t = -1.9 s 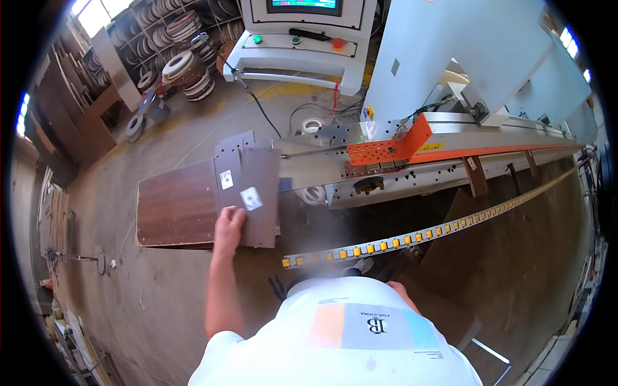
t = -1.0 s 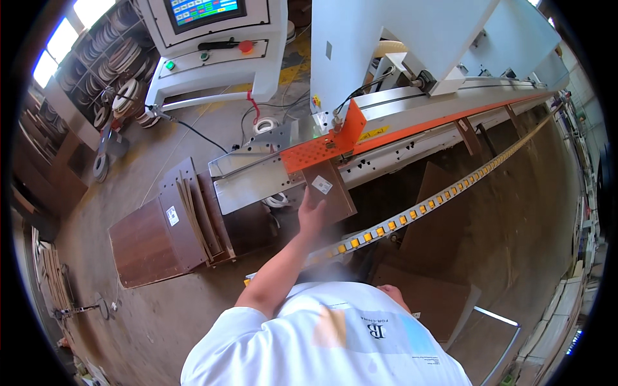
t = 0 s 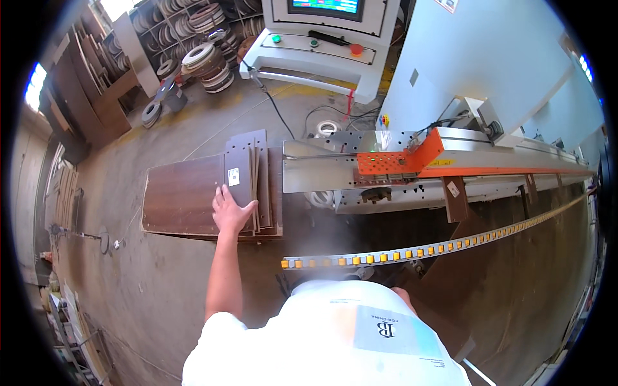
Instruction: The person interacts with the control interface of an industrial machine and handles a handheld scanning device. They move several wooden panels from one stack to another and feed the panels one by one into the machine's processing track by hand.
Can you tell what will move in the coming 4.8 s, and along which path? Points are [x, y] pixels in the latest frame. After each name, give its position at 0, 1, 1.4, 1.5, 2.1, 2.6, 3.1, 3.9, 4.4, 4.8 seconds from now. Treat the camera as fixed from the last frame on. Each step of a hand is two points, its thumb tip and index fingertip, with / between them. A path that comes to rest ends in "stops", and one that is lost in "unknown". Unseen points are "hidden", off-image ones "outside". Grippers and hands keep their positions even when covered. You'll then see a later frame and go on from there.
narrow brown panel with white label: [238, 181] [346, 197] [388, 193] [403, 193] [525, 182] stops
narrow brown drilled panel: hidden [237, 183] [237, 183] [237, 183] [237, 183] [237, 181] [270, 198] [399, 195] [453, 197] [453, 197]
left hand: [253, 203]/[224, 184] [336, 207]/[325, 191] [359, 200]/[348, 186] [369, 199]/[358, 184] [396, 193]/[393, 180] [245, 197]/[217, 187] [261, 206]/[256, 199] [368, 208]/[357, 190] [404, 202]/[398, 189] [298, 182]/[294, 172]
right hand: [387, 289]/[386, 291] [383, 294]/[381, 298] [388, 307]/[385, 309] [390, 307]/[388, 309] [397, 303]/[394, 306] [385, 290]/[384, 293] [378, 294]/[377, 297] [390, 308]/[387, 312] [395, 305]/[392, 309] [389, 301]/[386, 304]

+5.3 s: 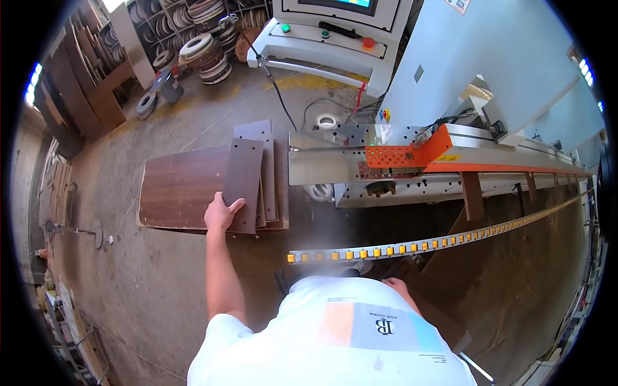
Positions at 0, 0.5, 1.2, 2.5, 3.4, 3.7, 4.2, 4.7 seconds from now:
narrow brown drilled panel: [242, 183] [342, 195] [419, 191] [546, 182] stops
narrow brown drilled panel: hidden [247, 184] [247, 184] [245, 183] [395, 190] [426, 190] [532, 183] [532, 183]
left hand: [243, 202]/[221, 193] [326, 208]/[314, 188] [386, 203]/[374, 183] [245, 198]/[230, 199] [362, 203]/[348, 185] [381, 203]/[368, 185] [407, 198]/[405, 186] [266, 200]/[234, 182]
right hand: [383, 280]/[383, 283] [385, 291]/[383, 295] [393, 300]/[390, 304] [383, 280]/[382, 283] [390, 298]/[387, 302] [393, 302]/[389, 306] [397, 299]/[395, 301] [390, 287]/[390, 290]

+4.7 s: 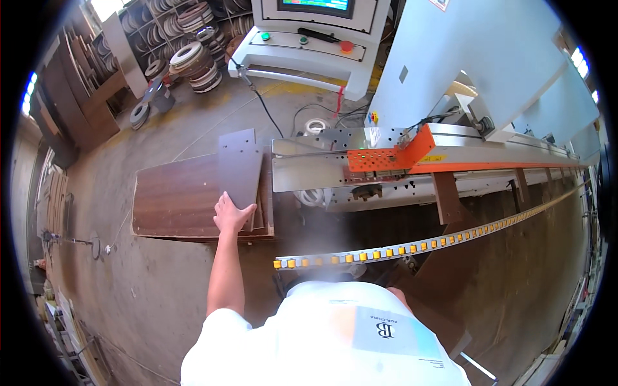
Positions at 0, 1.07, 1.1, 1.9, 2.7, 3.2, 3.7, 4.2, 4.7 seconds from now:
narrow brown drilled panel: [238, 183] [351, 201] [355, 200] [422, 195] [452, 196] stops
narrow brown panel with white label: hidden [243, 180] [243, 180] [243, 180] [229, 187] [257, 210] [327, 176] [358, 173] [410, 179]
left hand: [253, 207]/[223, 190] [333, 210]/[324, 193] [337, 210]/[327, 193] [395, 199]/[385, 182] [249, 219]/[221, 200] [242, 251]/[237, 220] [305, 198]/[308, 186] [333, 194]/[336, 183] [371, 191]/[375, 185]

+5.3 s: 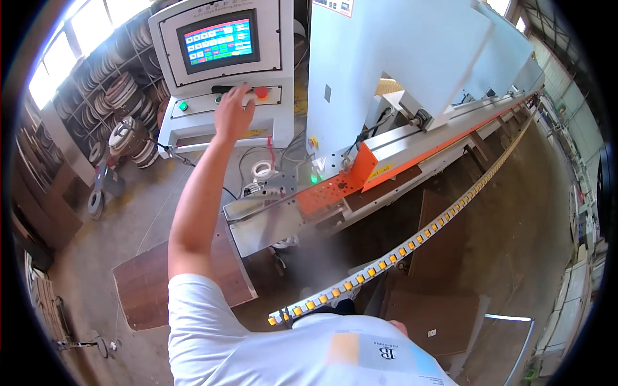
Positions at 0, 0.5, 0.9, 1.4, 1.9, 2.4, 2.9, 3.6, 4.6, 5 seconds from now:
large brown panel with white label: [431, 325] [431, 325] [431, 325] [431, 325] [431, 325] [431, 325] [426, 328] [425, 331] outside [402, 357]
left hand: [254, 98]/[252, 87] [241, 71]/[237, 60] [278, 104]/[281, 95] [348, 215]/[351, 213] [373, 340]/[376, 337] [345, 347]/[348, 343] [314, 349]/[313, 344] [302, 347]/[302, 342] [388, 375]/[388, 374] [359, 376]/[369, 369]
right hand: [387, 325]/[386, 326] [381, 341]/[380, 344] [379, 341]/[377, 345] [374, 352]/[372, 355] [365, 363]/[361, 365] [358, 357]/[351, 356] [375, 328]/[362, 326] [368, 331]/[364, 330] outside outside

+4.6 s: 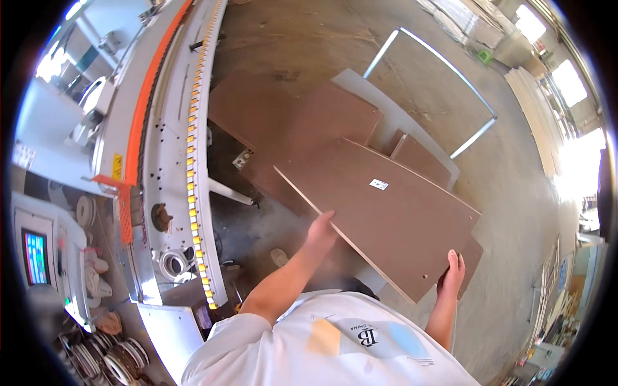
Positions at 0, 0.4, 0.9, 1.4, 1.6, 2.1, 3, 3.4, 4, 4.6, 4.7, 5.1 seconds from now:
large brown panel with white label: [381, 212] [303, 194] [239, 229] [213, 235] [213, 216] [207, 59] stops
large plain brown panel: [422, 160] [422, 160] [422, 160] [422, 160] [422, 160] [422, 160] [401, 213] [424, 230] [442, 266] [290, 210] [270, 220] [220, 251]
left hand: [333, 214]/[336, 211] [306, 250]/[303, 235] [253, 278]/[251, 270] [241, 274]/[249, 270] [238, 257]/[248, 256] [230, 227]/[241, 228] [268, 282]/[267, 282] [326, 264]/[325, 266] [402, 246]/[405, 251] [310, 268]/[312, 257] [297, 269]/[297, 260] [248, 281]/[252, 277]
right hand: [452, 253]/[449, 251] [410, 237]/[398, 238] [342, 225]/[341, 227] [308, 241]/[315, 237] [302, 228]/[311, 224] [327, 254]/[325, 261] [359, 265]/[352, 270] [382, 292]/[381, 293] [467, 325]/[459, 312] [395, 237]/[387, 240] [382, 227]/[376, 233] [324, 241]/[325, 239]

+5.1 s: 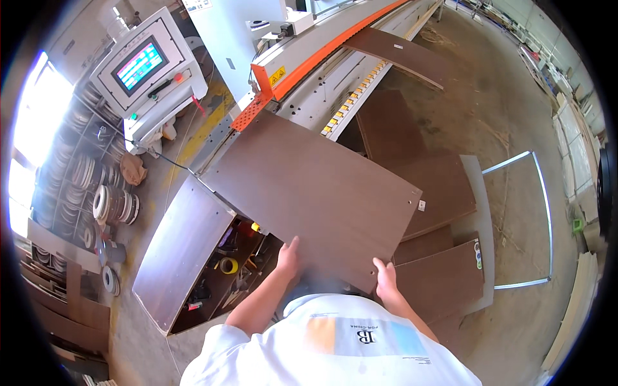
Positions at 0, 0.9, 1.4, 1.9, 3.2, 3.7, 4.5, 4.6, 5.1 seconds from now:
large plain brown panel: [312, 193] [344, 158] [400, 61] [400, 61] [400, 61] [400, 61] [400, 61] [400, 61] hidden
large brown panel with colorful sticker: [439, 282] [439, 282] [439, 282] [435, 290] [421, 251] [332, 203] [315, 171] [326, 166] [347, 140]
left hand: [298, 237]/[301, 238] [307, 190]/[312, 195] [327, 257]/[325, 257] [311, 257]/[308, 255] [376, 262]/[373, 261] [297, 238]/[295, 239] [302, 213]/[302, 217] [311, 200]/[315, 206] [345, 218]/[345, 217]
right hand: [379, 257]/[378, 258] [380, 233]/[370, 239] [359, 297]/[354, 299] [367, 299]/[357, 299] [412, 350]/[407, 340] [406, 263]/[399, 263] [373, 229]/[377, 228] [379, 229]/[379, 229] [393, 291]/[389, 292]

